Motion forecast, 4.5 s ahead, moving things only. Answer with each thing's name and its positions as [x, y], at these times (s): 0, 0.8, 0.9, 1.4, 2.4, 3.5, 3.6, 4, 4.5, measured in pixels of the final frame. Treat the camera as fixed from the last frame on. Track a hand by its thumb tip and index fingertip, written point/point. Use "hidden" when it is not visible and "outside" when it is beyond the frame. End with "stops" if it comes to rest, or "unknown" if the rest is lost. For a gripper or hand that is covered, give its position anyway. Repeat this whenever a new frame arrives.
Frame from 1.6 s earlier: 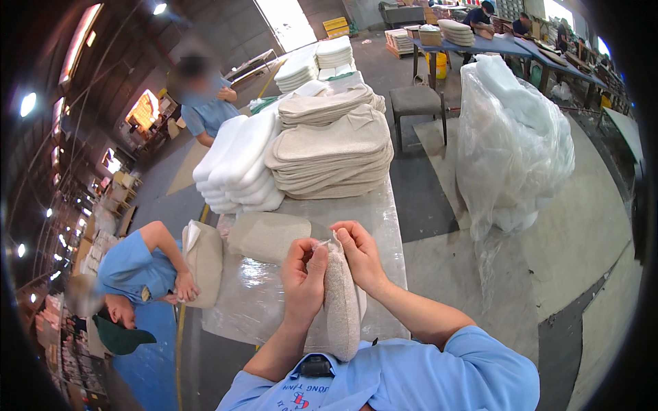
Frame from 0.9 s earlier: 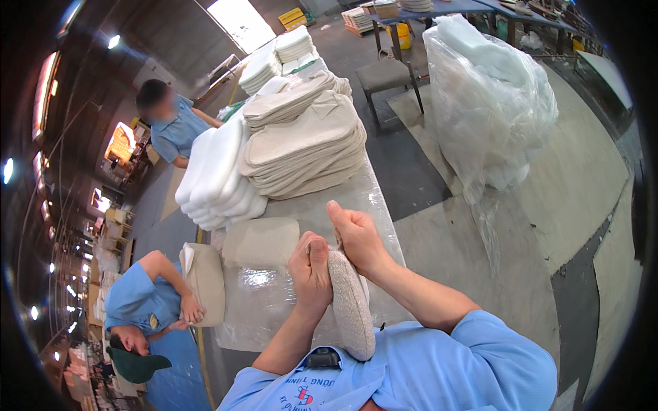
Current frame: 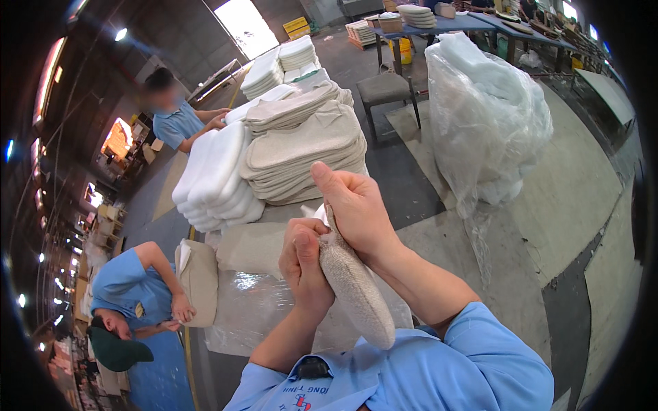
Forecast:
padded chair backrest in beige fabric cover: [354, 286] [337, 304] [336, 303] [324, 299] [327, 307] [331, 321] [330, 321] [323, 320] [348, 269]
left hand: [299, 234]/[325, 243] [281, 232]/[293, 200] [284, 234]/[288, 201] [279, 251]/[274, 228] [277, 273]/[274, 251] [274, 291]/[303, 277] [278, 288]/[305, 282] [271, 293]/[296, 295] [298, 321]/[306, 294]
right hand: [318, 165]/[334, 207] [315, 224]/[305, 181] [303, 232]/[299, 182] [305, 211]/[285, 189] [293, 253]/[296, 258] [292, 260]/[294, 258] [305, 258]/[302, 258] [362, 246]/[363, 251] [397, 199]/[373, 200]

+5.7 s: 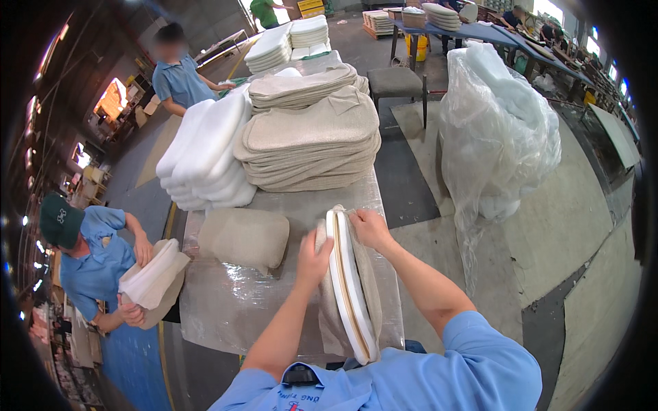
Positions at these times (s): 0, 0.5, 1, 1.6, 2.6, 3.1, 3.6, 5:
padded chair backrest in beige fabric cover: [349, 286] [342, 280] [346, 279] [351, 265] [346, 261] [347, 256] [352, 255] [348, 235]
left hand: [331, 240]/[323, 228] [329, 200]/[332, 202] [338, 201]/[337, 204] [330, 219]/[332, 219] [337, 226]/[329, 219] [340, 214]/[340, 197] [345, 203]/[347, 199] [346, 209]/[347, 209]
right hand: [350, 214]/[354, 222] [342, 212]/[347, 223] [340, 210]/[343, 224] [343, 231]/[347, 229] [328, 211]/[335, 219] [352, 219]/[355, 197] [347, 210]/[355, 219] [341, 219]/[350, 220]

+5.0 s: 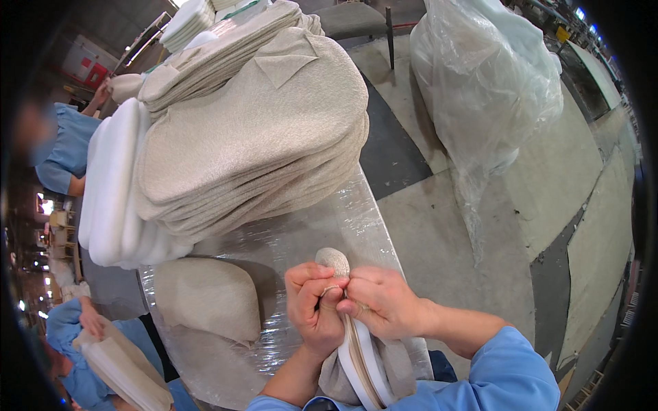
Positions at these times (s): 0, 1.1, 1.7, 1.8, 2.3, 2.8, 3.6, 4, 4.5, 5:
padded chair backrest in beige fabric cover: [357, 339] [337, 341] [324, 372] [334, 376] [355, 390] [344, 383] [327, 349] [345, 340] [342, 330] [332, 332]
left hand: [341, 287]/[342, 281] [311, 285]/[314, 282] [278, 307]/[272, 272] [278, 319]/[272, 286] [304, 322]/[302, 294] [298, 304]/[293, 285] [309, 271]/[317, 257] [322, 263]/[329, 251] [320, 259]/[326, 247] [315, 263]/[323, 251]
right hand: [338, 309]/[351, 302] [307, 257]/[299, 258] [310, 358]/[308, 312] [316, 366]/[311, 324] [338, 364]/[339, 327] [327, 341]/[324, 313] [316, 298]/[319, 280] [324, 274]/[342, 279] [321, 266]/[344, 282] [314, 278]/[343, 281]

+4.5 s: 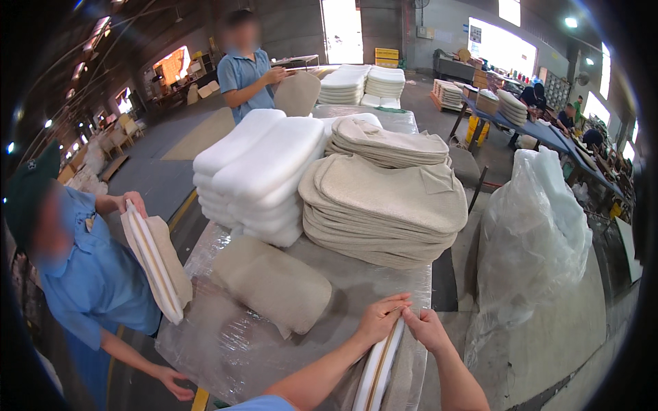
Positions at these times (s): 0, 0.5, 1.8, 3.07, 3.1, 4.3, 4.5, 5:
padded chair backrest in beige fabric cover: [386, 365] [380, 361] [384, 344] [392, 377] [394, 385] outside outside outside
left hand: [403, 307]/[409, 302] [399, 307]/[407, 303] [383, 333]/[391, 329] [332, 394]/[330, 360] [334, 391]/[335, 358] outside outside outside
right hand: [404, 310]/[408, 329] [395, 315]/[407, 329] [396, 303]/[374, 316] [458, 353]/[455, 349] [460, 377]/[463, 364] outside outside outside

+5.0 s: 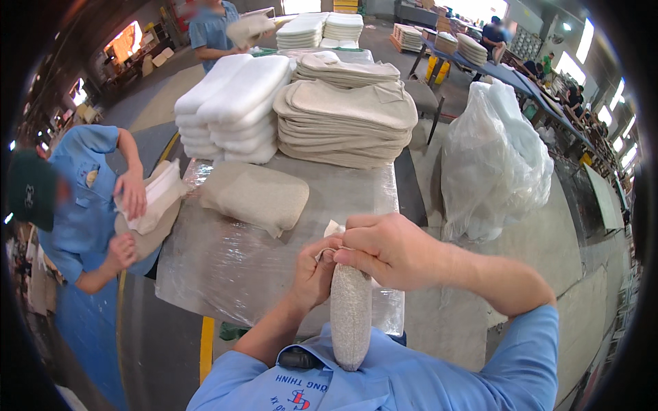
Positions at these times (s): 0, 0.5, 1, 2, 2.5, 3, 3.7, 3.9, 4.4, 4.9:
padded chair backrest in beige fabric cover: [351, 303] [347, 295] [348, 294] [344, 255] [363, 271] [388, 268] [358, 278] [363, 281] [354, 278] [374, 265]
left hand: [333, 247]/[356, 252] [332, 233]/[349, 250] [304, 226]/[328, 239] [304, 161]/[334, 197] [326, 184]/[340, 175] [350, 224]/[347, 178] [316, 195]/[325, 172] [323, 198]/[331, 170] [305, 177]/[326, 160] [351, 244]/[337, 188]
right hand: [341, 259]/[335, 255] [339, 244]/[358, 256] [343, 228]/[342, 233] [372, 287]/[364, 264] [385, 248]/[372, 242] [379, 249]/[363, 177] [363, 208]/[337, 159] [350, 216]/[342, 155] [340, 196]/[326, 143] [410, 243]/[370, 195]

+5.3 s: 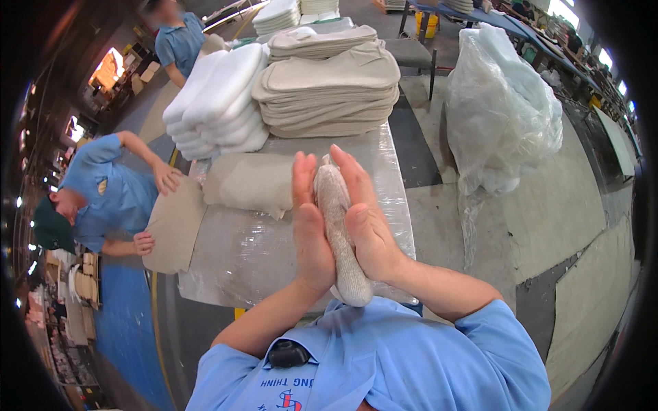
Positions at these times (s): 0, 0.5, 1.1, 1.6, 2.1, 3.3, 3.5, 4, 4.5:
padded chair backrest in beige fabric cover: [340, 232] [337, 241] [324, 240] [332, 230] [323, 241] [366, 249] [391, 235] [363, 226] [376, 232]
left hand: [296, 211]/[296, 160] [277, 204]/[295, 153] [271, 164]/[287, 134] [275, 138]/[302, 121] [288, 142]/[300, 129] [344, 216]/[347, 199] [359, 238]/[359, 217] [367, 240]/[347, 227] [388, 254]/[366, 241]
right hand: [356, 213]/[340, 154] [369, 261]/[351, 186] [324, 180]/[303, 129] [330, 133]/[307, 108] [308, 169]/[300, 113] [383, 296]/[402, 195] [434, 227]/[437, 186] [394, 165]/[391, 158] [386, 171]/[394, 154]

